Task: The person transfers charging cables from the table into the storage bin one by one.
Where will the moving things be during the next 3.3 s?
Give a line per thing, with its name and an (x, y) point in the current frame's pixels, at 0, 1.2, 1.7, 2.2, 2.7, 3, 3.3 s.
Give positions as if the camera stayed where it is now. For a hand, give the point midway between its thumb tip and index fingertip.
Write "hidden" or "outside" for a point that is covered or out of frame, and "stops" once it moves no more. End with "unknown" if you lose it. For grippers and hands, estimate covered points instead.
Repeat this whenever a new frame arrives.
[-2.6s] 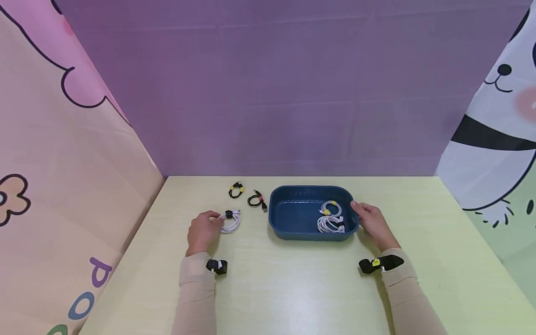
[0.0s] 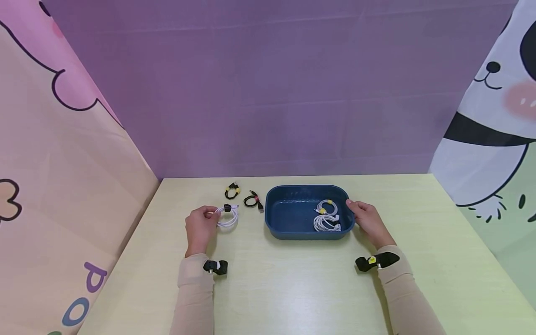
coiled white cable with black strap: (226, 217) (230, 212) (232, 211) (232, 210) (233, 210) (236, 209) (238, 209)
left hand: (212, 209) (217, 205) (218, 204) (218, 204) (220, 203) (222, 203) (224, 202)

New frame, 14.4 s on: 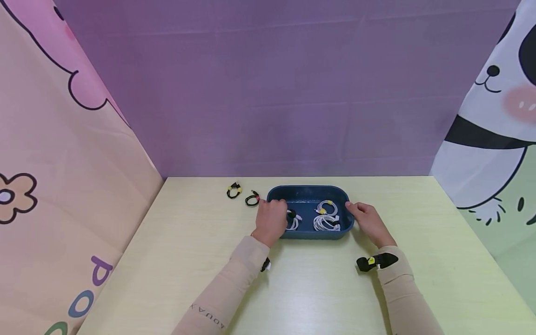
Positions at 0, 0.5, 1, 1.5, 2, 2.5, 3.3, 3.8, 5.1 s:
left hand: (275, 213) (274, 215) (275, 214) (275, 215) (276, 215) (275, 201) (249, 202) stops

